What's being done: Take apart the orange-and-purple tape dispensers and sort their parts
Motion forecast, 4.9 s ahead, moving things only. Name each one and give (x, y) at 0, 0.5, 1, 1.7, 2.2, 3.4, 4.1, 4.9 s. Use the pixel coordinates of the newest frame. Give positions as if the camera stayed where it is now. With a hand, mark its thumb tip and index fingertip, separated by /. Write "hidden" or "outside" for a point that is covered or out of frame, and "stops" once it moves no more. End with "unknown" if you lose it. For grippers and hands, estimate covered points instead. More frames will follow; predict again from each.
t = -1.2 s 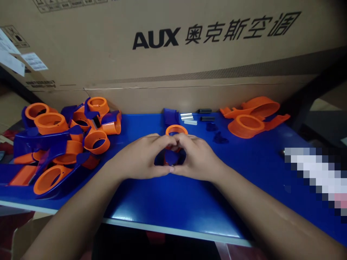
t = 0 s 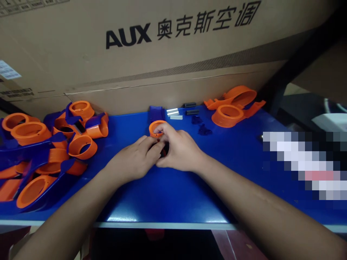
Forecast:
orange tape dispenser body: (158, 135) (148, 133) (150, 140) (145, 128) (149, 153) (146, 139) (145, 137) (210, 96)
small purple side plate: (159, 149) (159, 148) (145, 128) (186, 131) (208, 132) stops
black roller: (166, 148) (164, 150) (161, 149) (161, 151) (161, 153) (176, 126) hidden hidden
left hand: (157, 156)/(165, 143) (158, 157)/(164, 140) (149, 130)/(156, 118) (219, 133)/(220, 130) (186, 119)/(189, 106) (153, 159)/(155, 150) (151, 155)/(153, 148) (209, 130)/(217, 115)
right hand: (158, 156)/(155, 134) (156, 156)/(152, 136) (152, 156)/(150, 148) (152, 159)/(147, 130) (153, 162)/(147, 146) (174, 127)/(169, 122) (169, 131)/(169, 127) (160, 143)/(156, 131)

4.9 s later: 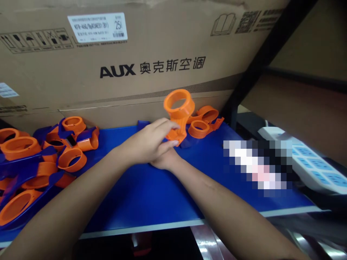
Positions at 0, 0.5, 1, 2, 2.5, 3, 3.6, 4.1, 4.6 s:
orange tape dispenser body: (178, 116) (204, 116) (205, 114) stops
orange tape dispenser body: (89, 142) (89, 142) (89, 142) (89, 142) (89, 142) (92, 138) (99, 135) (145, 145) (154, 148)
curved purple cover: (86, 134) (86, 134) (86, 134) (86, 134) (86, 134) (88, 131) (95, 127) (136, 135) (145, 142)
left hand: (175, 141)/(180, 130) (200, 123)/(203, 118) (197, 119)/(200, 108) (177, 123)/(176, 120) (145, 124)/(140, 122) (96, 136)/(86, 133) (91, 132)/(87, 126) (127, 153)/(125, 138) (139, 161)/(135, 145)
right hand: (145, 153)/(141, 142) (145, 155)/(141, 147) (146, 155)/(146, 148) (147, 154)/(150, 152) (144, 154)/(146, 147) (143, 154)/(146, 148) (139, 151)/(142, 146) (156, 124)/(150, 126) (163, 124)/(153, 129)

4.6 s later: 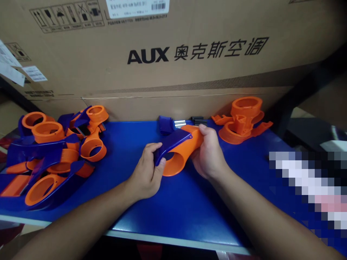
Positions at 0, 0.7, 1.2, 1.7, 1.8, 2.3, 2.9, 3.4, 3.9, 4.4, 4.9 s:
orange tape dispenser body: (182, 150) (179, 187) (184, 197) (186, 201) (185, 199) (184, 174) (185, 171) (184, 172) (184, 172) (184, 172) (184, 180)
curved purple cover: (172, 142) (163, 187) (167, 201) (168, 204) (166, 205) (164, 198) (147, 181) (160, 118) (168, 124) (167, 125) (164, 125)
left hand: (164, 163)/(161, 144) (167, 164)/(171, 162) (168, 166)/(169, 167) (167, 167)/(166, 170) (168, 165)/(166, 168) (169, 170)/(175, 162) (147, 158)/(147, 161) (158, 128)/(161, 125) (170, 129)/(168, 130) (170, 134)/(169, 129) (177, 151)/(173, 134)
right hand: (199, 123)/(183, 127) (168, 144)/(168, 155) (166, 150)/(166, 163) (167, 161)/(171, 168) (167, 156)/(171, 166) (177, 136)/(175, 148) (178, 135)/(177, 147) (176, 136)/(174, 148) (176, 136)/(177, 148) (176, 136)/(176, 148) (174, 135)/(171, 151)

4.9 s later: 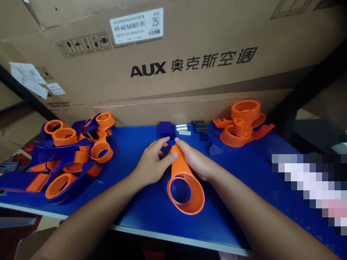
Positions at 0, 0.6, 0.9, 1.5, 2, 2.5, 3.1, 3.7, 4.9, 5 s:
orange tape dispenser body: (184, 181) (165, 169) (163, 166) (164, 149) (162, 150) (164, 151) (164, 150) (163, 162) (167, 182) (167, 182)
small purple side plate: hidden hidden hidden hidden hidden hidden hidden (168, 156) (169, 176) (169, 176)
metal cutter blade: hidden hidden hidden (174, 139) (175, 141) (177, 147) (179, 149) hidden hidden hidden
left hand: (175, 153)/(172, 137) (167, 152)/(170, 139) (165, 149)/(169, 135) (162, 153)/(168, 138) (168, 159)/(165, 139) (170, 161)/(166, 141) (171, 165)/(169, 149) (164, 163)/(169, 148) (157, 186)/(168, 173) (157, 186)/(168, 174)
right hand: (173, 138)/(171, 153) (171, 138)/(169, 149) (171, 138)/(168, 144) (171, 143)/(170, 131) (170, 145)/(171, 133) (172, 151)/(172, 138) (163, 152)/(167, 138) (165, 168)/(164, 140) (159, 190)/(151, 165) (159, 191)/(154, 171)

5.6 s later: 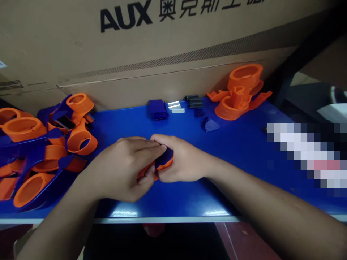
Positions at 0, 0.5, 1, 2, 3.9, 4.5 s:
orange tape dispenser body: (158, 167) (159, 168) (170, 166) (141, 149) (142, 140) (145, 137)
small purple side plate: (164, 157) (164, 161) (164, 164) (160, 161) hidden (218, 135)
black roller: hidden hidden hidden (164, 156) hidden (166, 146)
left hand: (150, 168)/(170, 153) (154, 171)/(164, 161) (163, 168)/(169, 156) (170, 161)/(154, 156) (229, 141)/(224, 141) (168, 153)/(168, 141)
right hand: (159, 170)/(159, 153) (156, 172)/(152, 156) (167, 166)/(158, 152) (156, 165)/(155, 155) (151, 160)/(146, 154) (157, 153)/(150, 138)

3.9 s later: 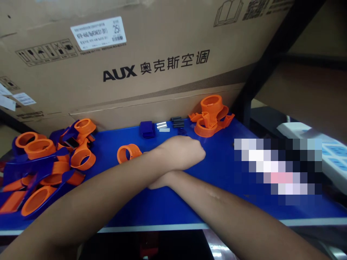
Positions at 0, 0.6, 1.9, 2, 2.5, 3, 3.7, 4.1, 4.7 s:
orange tape dispenser body: (132, 155) (132, 153) (131, 151) (131, 151) (131, 150) (136, 153) (143, 156) (141, 154) (139, 146)
black roller: hidden (151, 161) hidden hidden (145, 167) (128, 148) (179, 119) stops
left hand: (195, 155)/(194, 155) (148, 166)/(148, 156) (146, 160)/(148, 162) (145, 160)/(147, 163) (143, 163)/(145, 162) (117, 148)/(118, 144) (176, 118)/(177, 117) (174, 115)/(176, 116) (149, 160)/(150, 158)
right hand: (138, 173)/(135, 168) (142, 166)/(136, 154) (144, 165)/(136, 158) (144, 165)/(136, 159) (141, 168)/(134, 159) (136, 163)/(137, 163) (135, 167)/(140, 165) (135, 166)/(140, 165) (144, 159)/(146, 160)

